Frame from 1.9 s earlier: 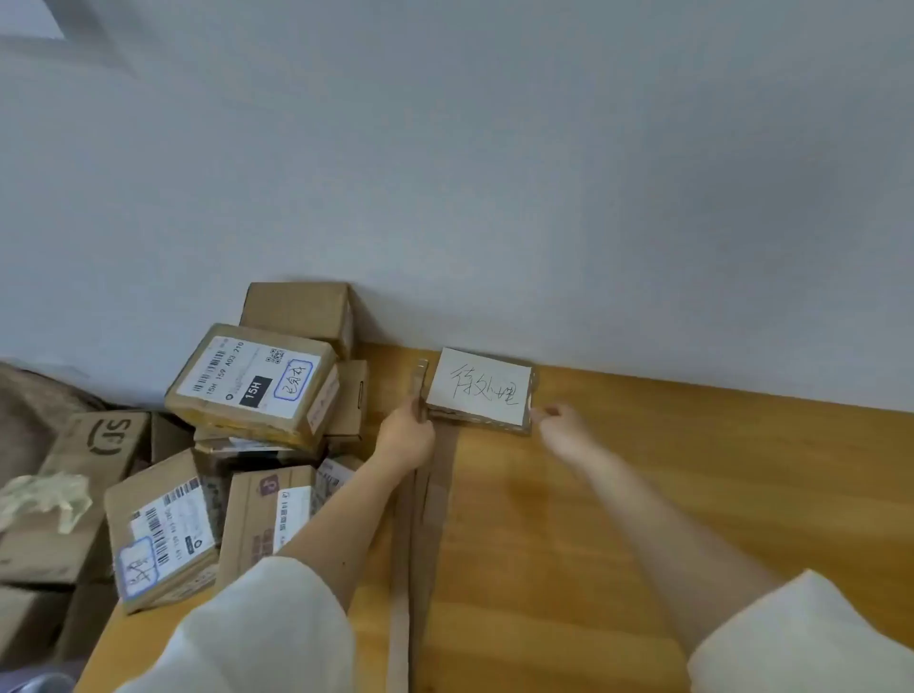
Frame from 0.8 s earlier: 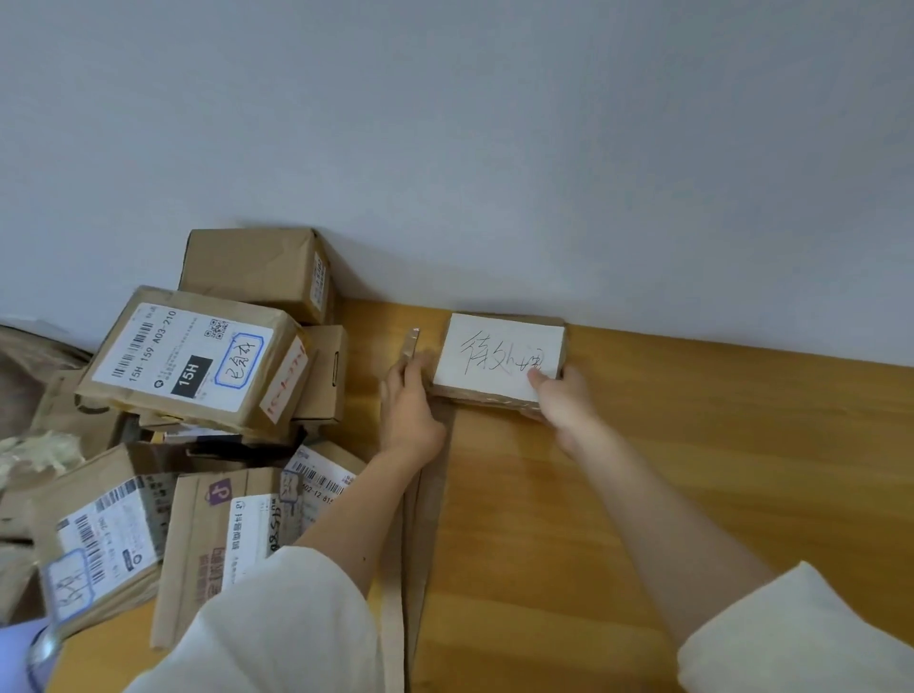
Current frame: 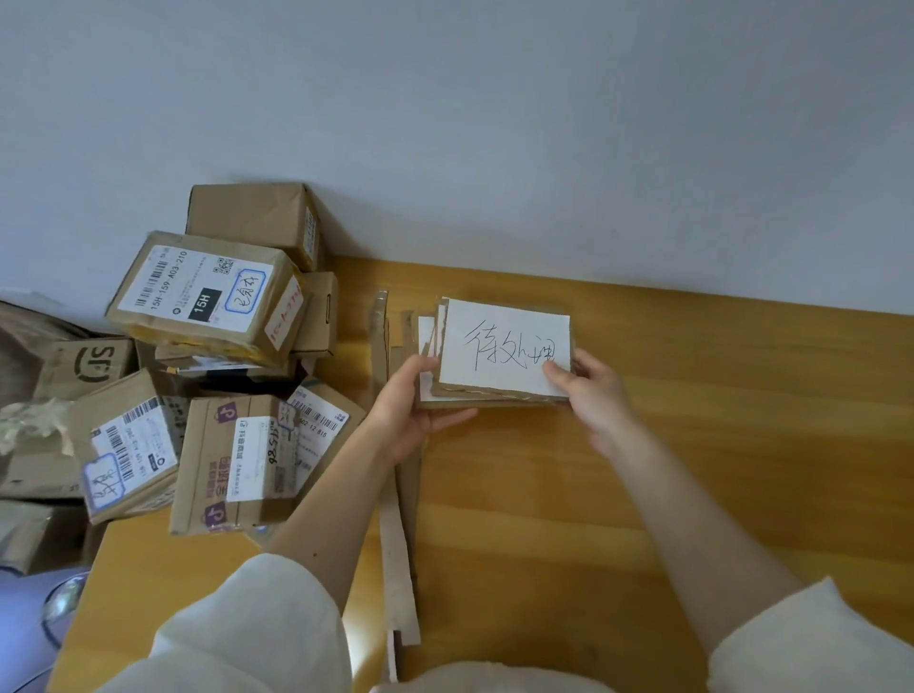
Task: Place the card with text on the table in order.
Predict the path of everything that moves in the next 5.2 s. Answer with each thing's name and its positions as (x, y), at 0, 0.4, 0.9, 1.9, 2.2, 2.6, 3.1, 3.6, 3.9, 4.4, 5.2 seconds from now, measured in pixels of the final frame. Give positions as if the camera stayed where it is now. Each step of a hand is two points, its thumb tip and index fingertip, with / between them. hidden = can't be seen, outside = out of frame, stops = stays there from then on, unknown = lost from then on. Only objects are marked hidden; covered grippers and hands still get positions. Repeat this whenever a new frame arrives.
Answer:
card marked 待处理: (506, 349) (529, 362) (506, 311) (472, 307) stops
card marked 处理中: hidden (459, 398) (474, 408) (461, 407) (463, 404) (469, 383) (557, 402) (652, 375) (655, 333) (627, 325) (612, 326)
card marked 已完成: hidden hidden hidden hidden hidden hidden hidden (516, 398) (502, 373) (516, 359) (511, 357)
left hand: (440, 362)/(455, 360) (433, 390)/(438, 392) (432, 402)/(434, 408) (418, 400)/(422, 406) (418, 397)/(422, 404) (426, 393)/(433, 399) (483, 413)/(495, 416) (478, 410)/(480, 413) (467, 389)/(469, 392) (483, 375)/(484, 378) (478, 371)/(481, 377)
right hand: (544, 364)/(545, 347) (566, 373)/(572, 365) (533, 320)/(543, 316) (499, 316)/(523, 313) (506, 309)/(529, 310) (504, 395)/(522, 396) (595, 428)/(609, 428) (690, 406)/(694, 408) (689, 355)/(697, 356) (642, 346)/(662, 345) (627, 349)/(662, 348)

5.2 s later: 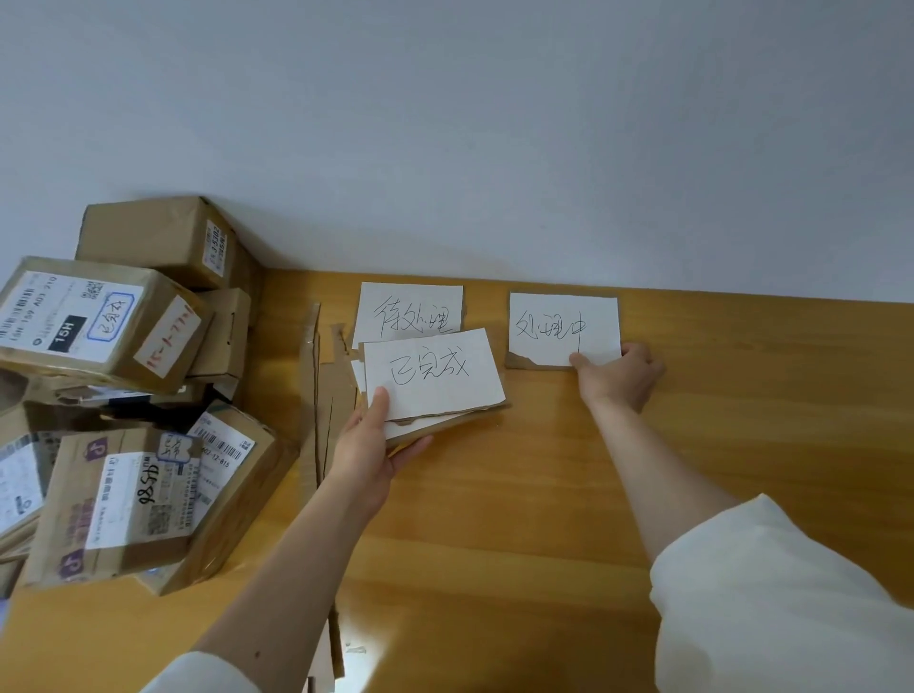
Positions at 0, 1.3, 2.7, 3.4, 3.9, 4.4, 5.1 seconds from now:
card marked 已完成: (433, 373) (460, 433) (746, 341) (732, 338) stops
card marked 异常件: hidden hidden (573, 375) (577, 372) (592, 366) (686, 396) (899, 361)
left hand: (390, 390)/(399, 396) (366, 461)/(390, 444) (575, 395)/(570, 396) (578, 386)/(571, 387) (598, 386)/(593, 382) (695, 413)/(689, 406) (759, 420)/(731, 392)
right hand: (575, 356)/(617, 353) (511, 473)/(526, 467) (796, 359)/(819, 336) (757, 356)/(800, 349) (778, 336)/(786, 343) (778, 413)/(790, 391) outside

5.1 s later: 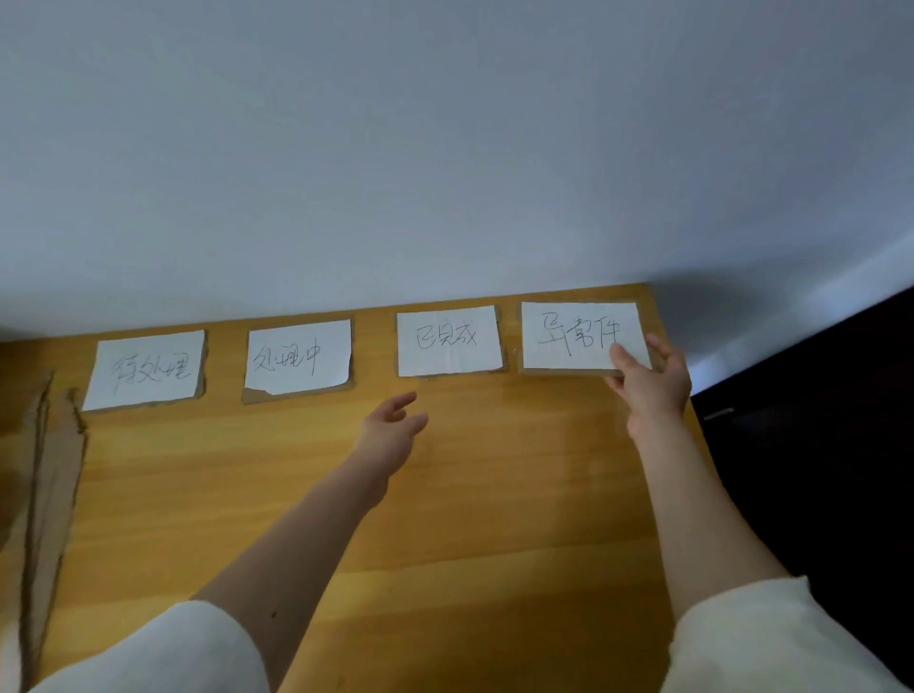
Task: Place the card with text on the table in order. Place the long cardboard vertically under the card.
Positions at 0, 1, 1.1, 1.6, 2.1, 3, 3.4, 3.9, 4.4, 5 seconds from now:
long cardboard strip with taped tip: (17, 536) (17, 536) (17, 536) (17, 536) (17, 536) (17, 536) outside outside (65, 581) (169, 599)
left hand: (424, 411)/(417, 389) (439, 421)/(430, 394) (437, 422)/(428, 395) (407, 423)/(404, 406) (222, 524)/(225, 509) outside outside outside outside outside
right hand: (614, 349)/(645, 337) (604, 332)/(630, 322) (582, 338)/(611, 326) (555, 332)/(568, 329) (309, 462)/(322, 465) (31, 665)/(71, 650) outside outside (28, 635)/(23, 623) (139, 644)/(152, 623)

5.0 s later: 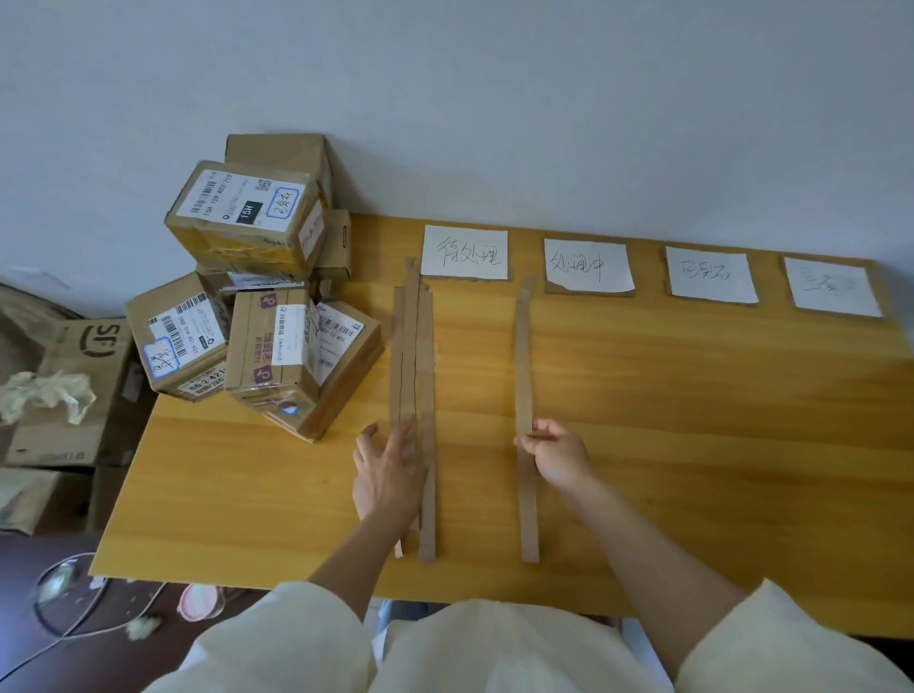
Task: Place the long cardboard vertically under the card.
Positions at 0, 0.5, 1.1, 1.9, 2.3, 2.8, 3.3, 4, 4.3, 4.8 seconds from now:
straight cardboard strip: (408, 400) (408, 400) (408, 400) (393, 399) (385, 403) (379, 408) (374, 407) (525, 374) (645, 394) (677, 425)
left hand: (423, 461)/(408, 419) (422, 466)/(410, 428) (422, 467)/(407, 430) (394, 467)/(387, 435) (382, 465)/(385, 441) (371, 467)/(372, 441) (367, 476)/(370, 442) (448, 450)/(451, 418) (523, 460)/(529, 430) (538, 479)/(532, 434)
right hand: (523, 435)/(521, 426) (522, 449)/(532, 436) (520, 463)/(520, 418) (440, 447)/(447, 429) (416, 431)/(434, 407) (389, 425)/(400, 411) (372, 429)/(385, 422) (529, 381)/(525, 367) (646, 408)/(639, 397) (682, 440)/(674, 429)

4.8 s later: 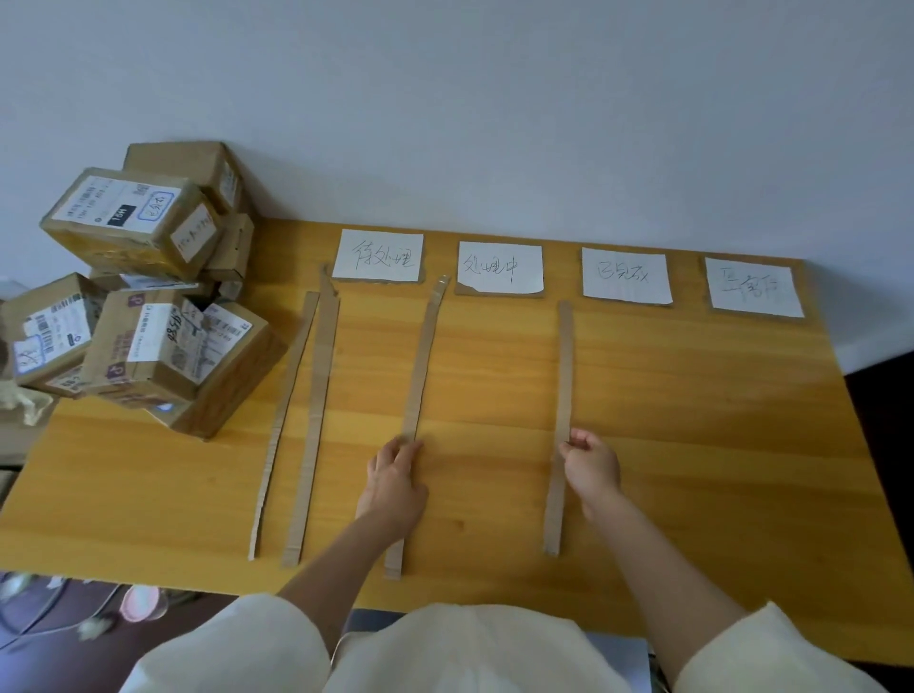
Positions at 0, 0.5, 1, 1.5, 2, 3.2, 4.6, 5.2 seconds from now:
thin tapered cardboard strip: (277, 421) (277, 421) (277, 421) (281, 418) (275, 411) (536, 362) (709, 438) (706, 415)
left hand: (416, 479)/(419, 435) (417, 482)/(424, 438) (388, 470)/(392, 440) (268, 490)/(249, 468) (264, 462)/(265, 442) (463, 443)/(470, 408) (576, 482)/(575, 413) (570, 472)/(566, 409)
right hand: (568, 442)/(566, 431) (567, 446)/(568, 433) (559, 455)/(576, 428) (384, 444)/(387, 435) (320, 438)/(321, 439) (525, 352)/(514, 339) (714, 437)/(715, 424) (669, 428)/(667, 411)

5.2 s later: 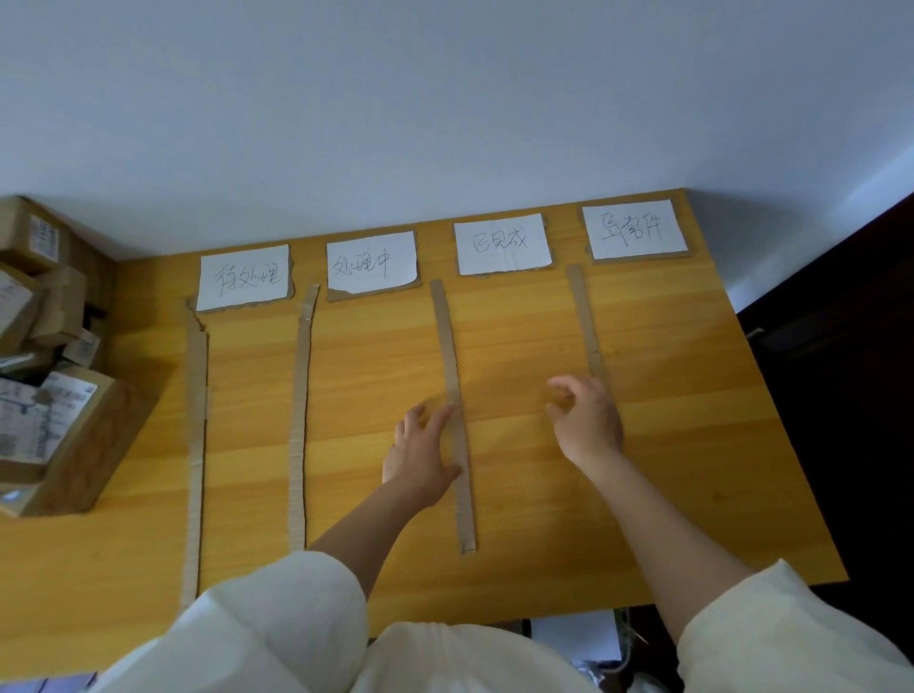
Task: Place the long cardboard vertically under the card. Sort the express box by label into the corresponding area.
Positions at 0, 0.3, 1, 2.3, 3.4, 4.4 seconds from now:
small parcel with purple-printed tape: (20, 429) (20, 429) (20, 429) (20, 429) (108, 407) (327, 373)
left hand: (459, 466)/(448, 401) (345, 467)/(333, 424) (304, 505)/(298, 457) outside outside (237, 434)/(249, 427)
right hand: (551, 399)/(550, 381) (445, 444)/(444, 407) (418, 445)/(420, 410) (52, 472)/(73, 457) (33, 401)/(79, 399) (272, 395)/(294, 387)

